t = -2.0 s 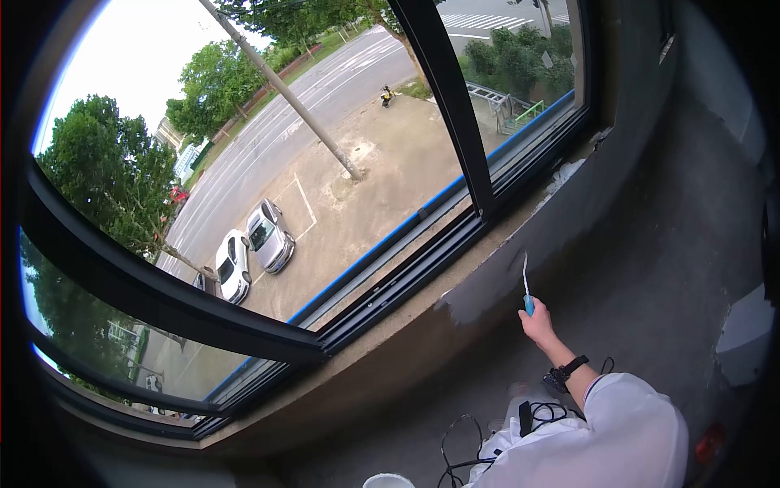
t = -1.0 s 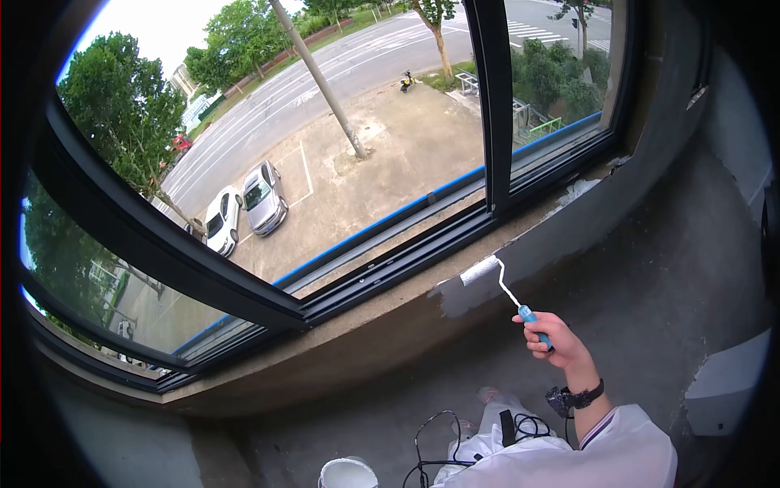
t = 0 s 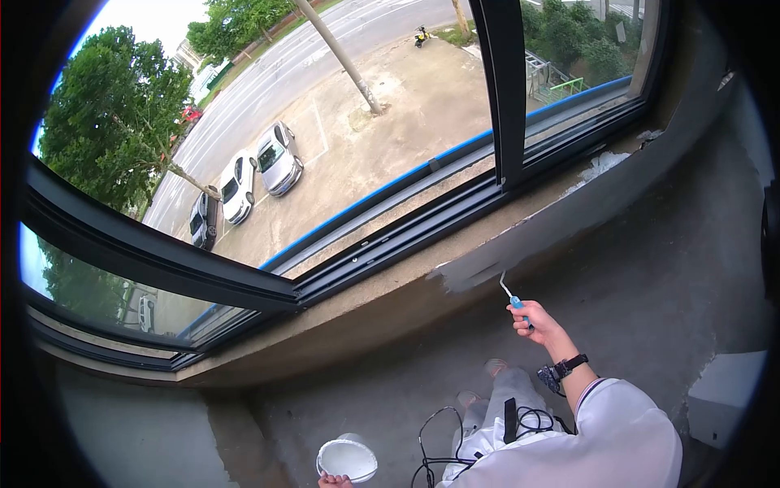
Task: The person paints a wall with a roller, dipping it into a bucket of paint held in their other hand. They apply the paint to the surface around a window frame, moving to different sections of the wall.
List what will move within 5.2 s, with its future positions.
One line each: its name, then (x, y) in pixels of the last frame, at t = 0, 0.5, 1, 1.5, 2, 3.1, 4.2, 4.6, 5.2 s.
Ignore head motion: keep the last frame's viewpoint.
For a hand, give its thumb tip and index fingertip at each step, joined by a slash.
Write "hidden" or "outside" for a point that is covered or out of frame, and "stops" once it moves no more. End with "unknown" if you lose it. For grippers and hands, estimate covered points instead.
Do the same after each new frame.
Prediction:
small paint roller with blue handle: (503, 287) (498, 292) (500, 292) (499, 308) (470, 316) (478, 302) (507, 297) (511, 295) (507, 287)
white paint bucket: (347, 460) (363, 479) outside (340, 481) (347, 475) (369, 483) (363, 461) (362, 456) (365, 476)
left hand: (323, 470)/(328, 468) outside outside outside (333, 484)/(330, 480) outside (340, 470)/(345, 473) (342, 464)/(345, 467) (345, 486)/outside
right hand: (513, 310)/(515, 310) (499, 301)/(505, 301) (512, 308)/(512, 309) (525, 342)/(516, 337) (491, 340)/(484, 339) (482, 314)/(489, 314) (545, 332)/(528, 329) (546, 330)/(527, 327) (527, 310)/(518, 309)

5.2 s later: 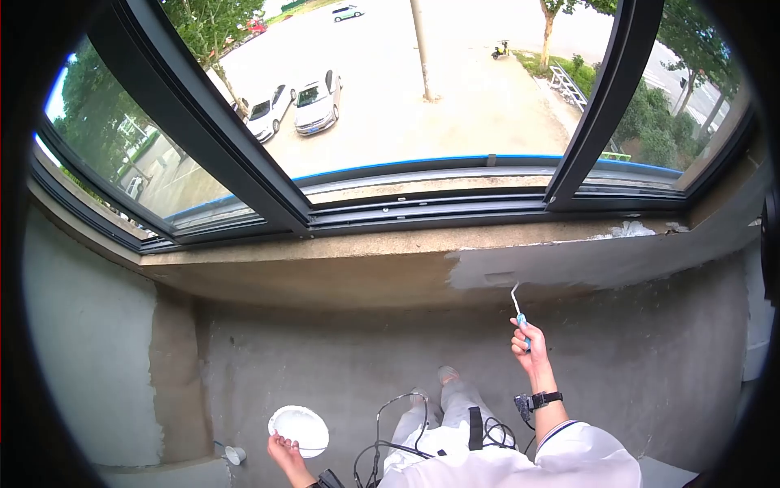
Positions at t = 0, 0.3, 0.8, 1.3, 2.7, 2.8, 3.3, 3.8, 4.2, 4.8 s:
small paint roller with blue handle: (513, 296) (510, 296) (505, 298) (510, 294) (449, 303) (441, 309) (438, 314) (445, 313) (448, 314) (435, 318)
white paint bucket: (299, 431) (309, 427) (323, 423) (320, 421) (286, 405) (282, 413) (281, 431) (288, 443) (293, 441) (286, 432)
left hand: (275, 434)/(277, 438) (283, 435)/(285, 438) (298, 436)/(300, 434) (297, 431)/(298, 430) (273, 403)/(273, 407) (272, 410)/(272, 412) (269, 431)/(271, 435) (279, 443)/(280, 443) (284, 448)/(286, 446) (278, 430)/(281, 432)
right hand: (522, 324)/(515, 321) (517, 321)/(510, 317) (510, 318)/(505, 315) (519, 318)/(513, 315) (470, 352)/(457, 336) (464, 359)/(451, 343) (456, 338)/(444, 335) (458, 320)/(451, 323) (459, 314)/(451, 318) (469, 333)/(451, 331)

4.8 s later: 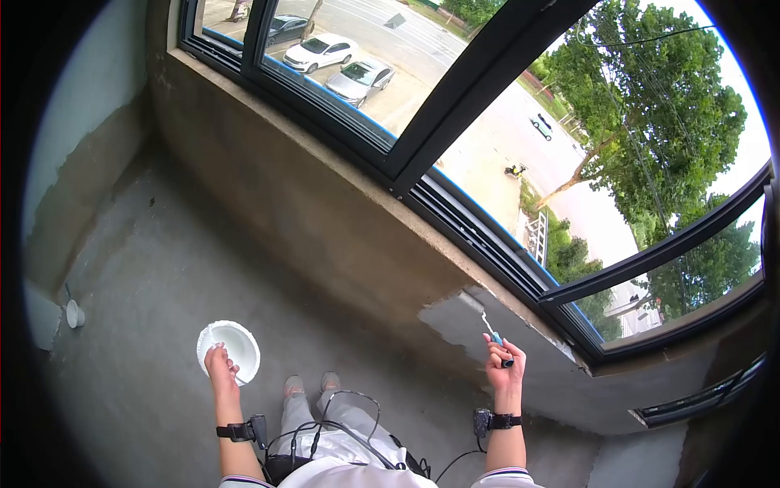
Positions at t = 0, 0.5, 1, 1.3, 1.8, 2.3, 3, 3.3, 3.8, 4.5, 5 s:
small paint roller with blue handle: (485, 321) (510, 319) (504, 325) (492, 319) (472, 315) (443, 314) (452, 313) (483, 312) (500, 318) (466, 320) (440, 318)
white paint bucket: (229, 353) (243, 347) (224, 355) (230, 352) (239, 351) (224, 367) (233, 354) (242, 329) (255, 322) (280, 321) (276, 339)
left hand: (221, 345)/(221, 349) (233, 334)/(232, 339) (219, 341)/(219, 347) (222, 340)/(223, 345) (230, 347)/(230, 350) (211, 370)/(210, 368) (213, 351)/(212, 354) (226, 323)/(226, 321) (243, 311)/(241, 314) (263, 293)/(266, 291) (256, 336)/(253, 338)
right hand: (506, 340)/(490, 335) (538, 345)/(518, 336) (522, 355)/(508, 346) (509, 342)/(494, 335) (493, 334)/(477, 329) (459, 323)/(448, 321) (465, 317)/(451, 318) (500, 323)/(485, 319) (514, 338)/(500, 331) (466, 331)/(463, 331) (440, 322)/(440, 324)

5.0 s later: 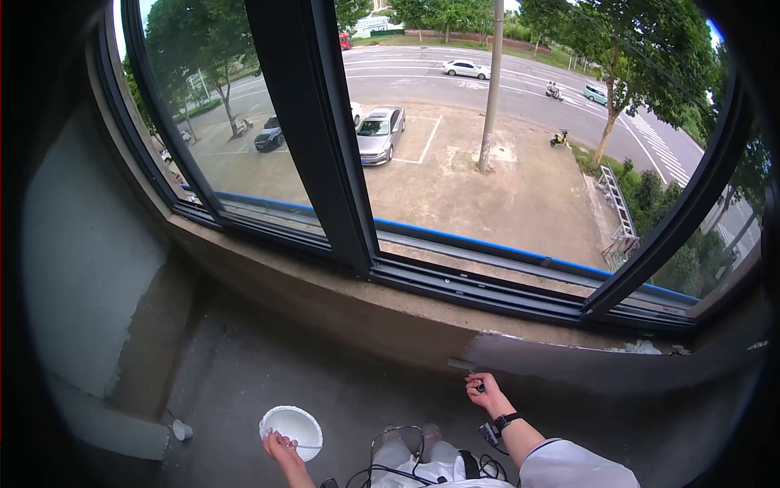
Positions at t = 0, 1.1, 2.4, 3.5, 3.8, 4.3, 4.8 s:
small paint roller with blue handle: (470, 372) (488, 373) (474, 360) (466, 367) (462, 367) (456, 364) (450, 358)
white paint bucket: (291, 433) (298, 401) (310, 394) (304, 386) (307, 390) (301, 391) (308, 391)
left hand: (272, 433)/(272, 434) (280, 396)/(280, 396) (289, 388)/(289, 392) (297, 381)/(297, 382) (300, 385)/(302, 383) (296, 391)/(298, 389) (294, 399)/(298, 399)
right hand: (471, 376)/(473, 378) (506, 391)/(494, 387) (483, 356)/(482, 362) (497, 395)/(480, 387) (493, 400)/(474, 391) (475, 381)/(464, 378) (463, 365)/(455, 367)

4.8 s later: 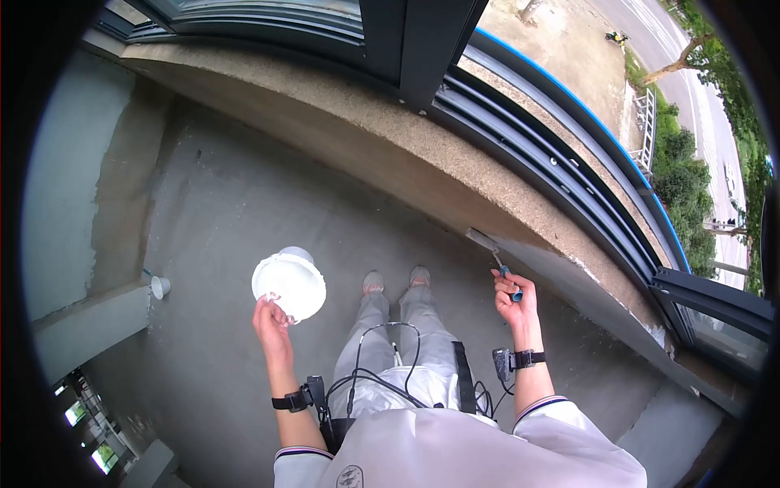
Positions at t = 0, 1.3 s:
small paint roller with blue handle: (496, 256) (575, 346)
white paint bucket: (289, 284) (301, 315)
left hand: (269, 300)/(275, 299) (282, 314)/(290, 313)
right hand: (509, 274)/(499, 271) (589, 391)/(573, 376)

